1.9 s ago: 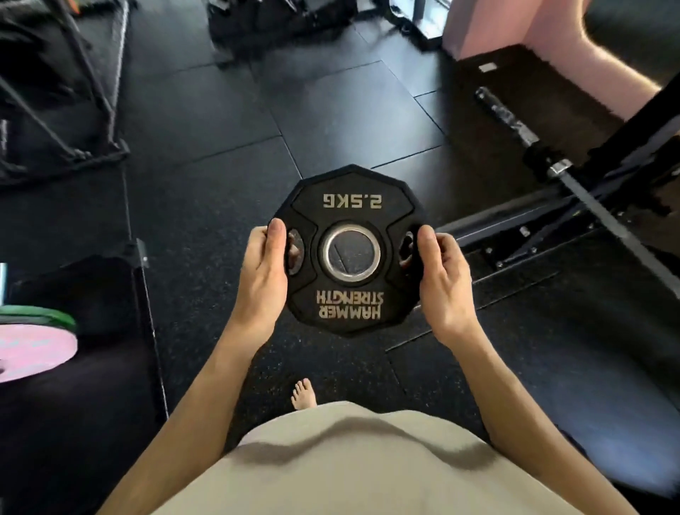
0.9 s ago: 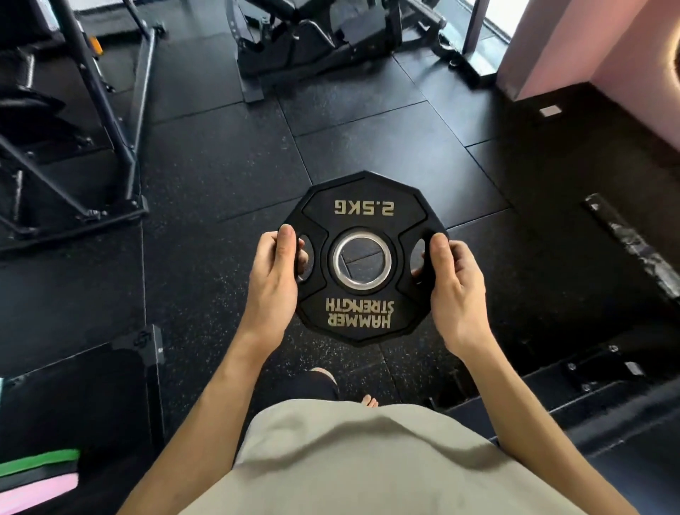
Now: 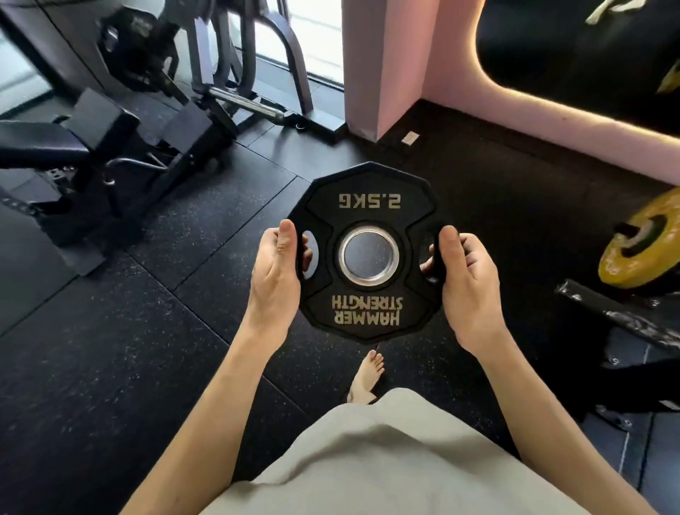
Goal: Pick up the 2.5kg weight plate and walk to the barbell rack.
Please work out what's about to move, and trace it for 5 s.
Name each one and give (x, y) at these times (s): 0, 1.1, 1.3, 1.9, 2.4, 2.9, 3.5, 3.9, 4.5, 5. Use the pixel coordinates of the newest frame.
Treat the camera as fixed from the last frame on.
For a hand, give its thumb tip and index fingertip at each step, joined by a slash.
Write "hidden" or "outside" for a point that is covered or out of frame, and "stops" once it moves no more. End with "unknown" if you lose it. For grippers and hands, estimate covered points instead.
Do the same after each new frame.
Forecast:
black 2.5kg Hammer Strength weight plate: (369, 255) outside outside outside outside outside outside hidden hidden hidden
left hand: (288, 208)/(308, 232) outside outside outside outside outside outside unknown
right hand: (447, 217)/(431, 238) outside outside outside outside outside outside unknown

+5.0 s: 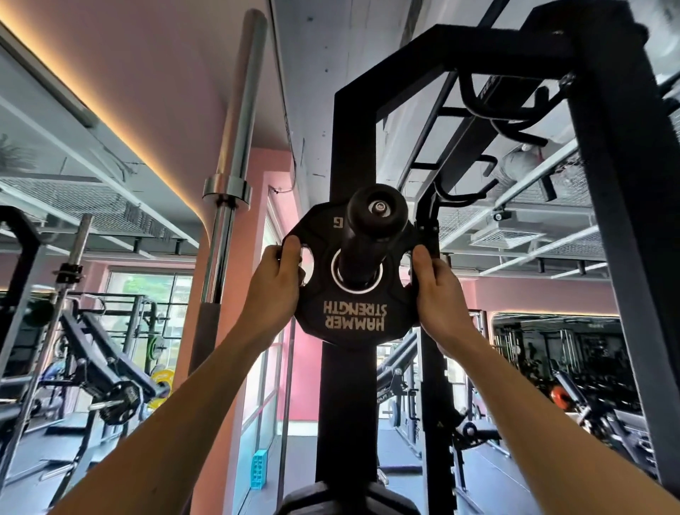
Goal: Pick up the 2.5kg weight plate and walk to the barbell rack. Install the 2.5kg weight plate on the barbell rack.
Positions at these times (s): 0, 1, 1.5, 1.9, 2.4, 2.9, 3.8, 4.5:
black 2.5kg Hammer Strength weight plate: (356, 270) (355, 289) (355, 289) hidden hidden hidden hidden hidden
left hand: (293, 235)/(305, 258) (293, 354)/(288, 356) unknown
right hand: (417, 244)/(406, 275) (437, 354)/(432, 381) unknown

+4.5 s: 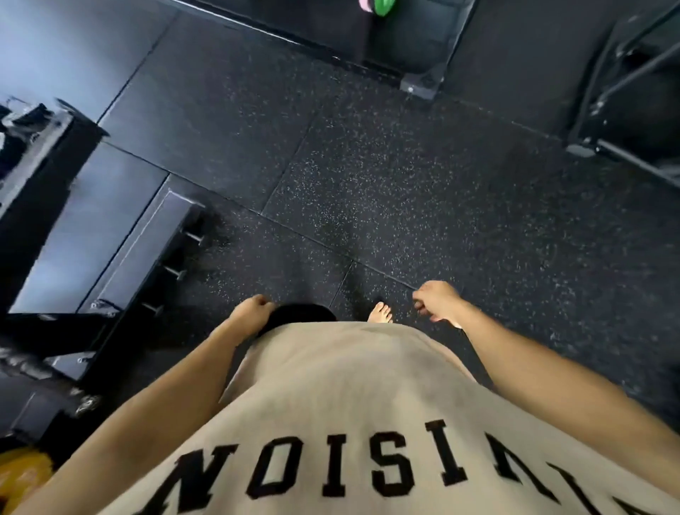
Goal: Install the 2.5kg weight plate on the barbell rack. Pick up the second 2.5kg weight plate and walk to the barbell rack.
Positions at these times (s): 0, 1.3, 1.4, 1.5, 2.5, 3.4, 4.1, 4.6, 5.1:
left hand: (272, 304)/(270, 309) (127, 48)/(135, 64) (115, 46)/(123, 61) (103, 47)/(112, 62) outside outside outside outside outside
right hand: (415, 297)/(415, 302) outside outside outside outside outside outside outside outside

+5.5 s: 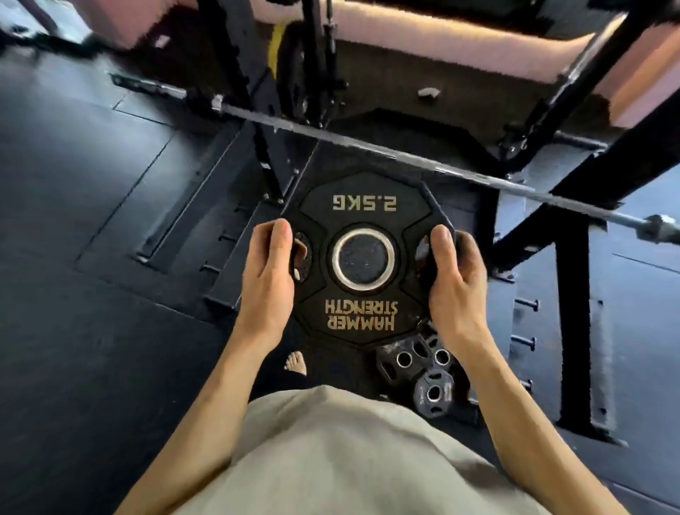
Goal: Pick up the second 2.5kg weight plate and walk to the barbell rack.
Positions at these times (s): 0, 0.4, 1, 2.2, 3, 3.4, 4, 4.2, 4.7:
black 2.5kg Hammer Strength weight plate: (363, 259) outside outside outside outside outside outside outside outside
left hand: (267, 226)/(284, 243) outside outside outside outside outside outside outside outside
right hand: (423, 228)/(412, 245) (35, 283)/(42, 306) outside outside outside outside outside outside outside

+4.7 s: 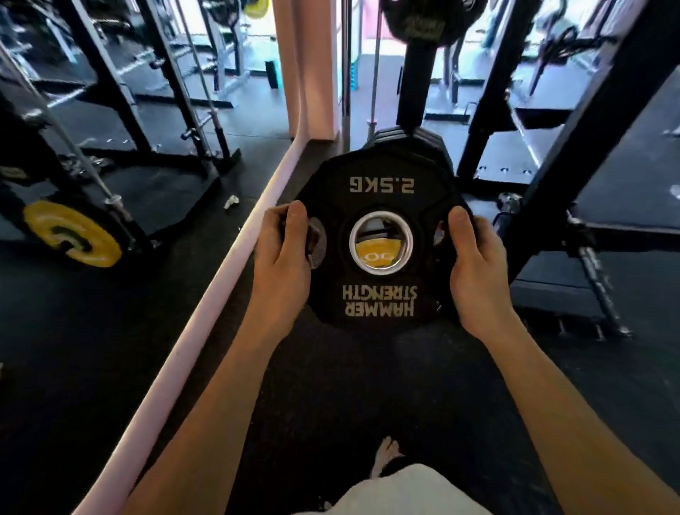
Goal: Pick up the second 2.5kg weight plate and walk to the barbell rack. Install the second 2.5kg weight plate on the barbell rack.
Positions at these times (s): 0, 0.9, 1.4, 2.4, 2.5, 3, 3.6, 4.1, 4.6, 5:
black 2.5kg Hammer Strength weight plate: (381, 241) outside outside outside outside outside outside hidden hidden hidden
left hand: (297, 203)/(314, 222) outside outside outside outside outside outside (370, 151)/(372, 157) (347, 296)/(344, 302) (362, 349)/(354, 351)
right hand: (455, 210)/(444, 232) outside outside outside outside outside outside (444, 162)/(443, 173) (407, 307)/(404, 319) (435, 406)/(427, 415)

